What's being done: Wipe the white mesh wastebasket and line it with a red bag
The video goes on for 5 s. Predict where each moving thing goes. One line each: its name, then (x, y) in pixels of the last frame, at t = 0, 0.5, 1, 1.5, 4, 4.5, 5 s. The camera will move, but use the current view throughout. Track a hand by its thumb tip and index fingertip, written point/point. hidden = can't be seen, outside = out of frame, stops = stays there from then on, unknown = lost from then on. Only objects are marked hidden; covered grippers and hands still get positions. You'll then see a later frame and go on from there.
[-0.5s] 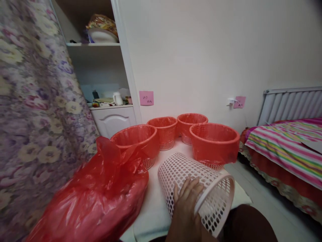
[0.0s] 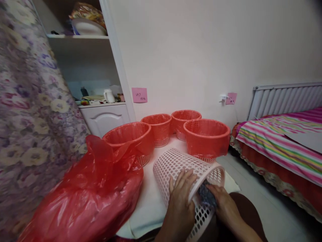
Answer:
white mesh wastebasket: (187, 185) (191, 179) (188, 180) (185, 183) (186, 176) (186, 181) (190, 177)
dark grey cleaning cloth: (206, 195) (201, 202) (196, 210) (189, 213) hidden (208, 201) (204, 207)
left hand: (187, 208)/(197, 179) (183, 195)/(196, 170) (184, 177)/(194, 162) (167, 209)/(164, 190) (177, 200)/(181, 178) (174, 198)/(183, 175) (171, 193)/(182, 169)
right hand: (216, 206)/(205, 188) (192, 228)/(184, 222) (204, 221)/(193, 202) (191, 223)/(183, 208) unknown

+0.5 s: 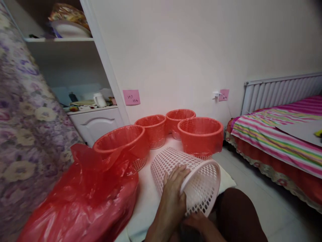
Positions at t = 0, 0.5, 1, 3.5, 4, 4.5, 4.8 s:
dark grey cleaning cloth: (199, 202) (194, 210) (186, 214) hidden (205, 199) (201, 206) (198, 211)
left hand: (177, 198)/(190, 171) (178, 180)/(188, 163) (163, 213)/(159, 194) (173, 202)/(176, 180) (169, 202)/(176, 177) (166, 196)/(176, 171) (170, 188)/(177, 167)
right hand: (190, 229)/(181, 224) (202, 220)/(190, 202) (189, 223)/(180, 210) unknown

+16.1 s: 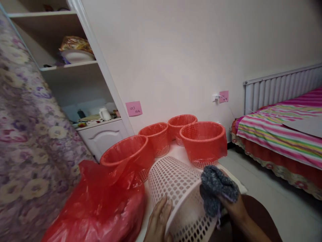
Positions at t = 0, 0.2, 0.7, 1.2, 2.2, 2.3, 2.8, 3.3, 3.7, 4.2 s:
white mesh wastebasket: (184, 198) (178, 201) (180, 200) (177, 196) (178, 197) (178, 197) (178, 198) (178, 198) (180, 196) (181, 192)
dark grey cleaning cloth: (217, 188) (200, 200) (224, 204) (203, 188) (203, 189) (203, 188) (220, 214) (223, 217) (226, 219) (191, 219)
left hand: (161, 226)/(170, 204) (164, 223)/(172, 201) (167, 227)/(174, 205) (160, 221)/(168, 198) unknown
right hand: (213, 188)/(213, 177) (198, 192)/(191, 185) (221, 196)/(221, 189) (198, 186)/(193, 176) (199, 188)/(195, 173) (199, 187)/(195, 172) (218, 206)/(218, 202) unknown

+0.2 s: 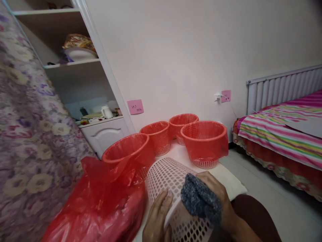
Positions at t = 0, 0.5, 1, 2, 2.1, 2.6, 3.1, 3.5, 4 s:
white mesh wastebasket: (179, 198) (181, 198) (177, 194) (178, 194) (178, 195) (179, 195) (178, 196) (181, 193) (182, 190)
dark grey cleaning cloth: (201, 198) (224, 203) (204, 187) (204, 187) (204, 186) (220, 213) (223, 216) (226, 218) (191, 217)
right hand: (198, 190)/(192, 184) (221, 195)/(222, 189) (198, 185)/(194, 175) (200, 187)/(196, 172) (200, 186)/(196, 171) (219, 205)/(218, 201) unknown

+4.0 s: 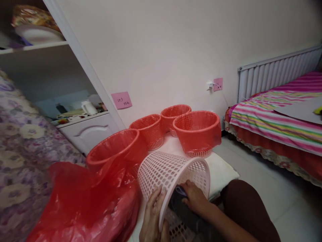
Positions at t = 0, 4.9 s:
left hand: (158, 217)/(164, 195) (163, 222)/(161, 200)

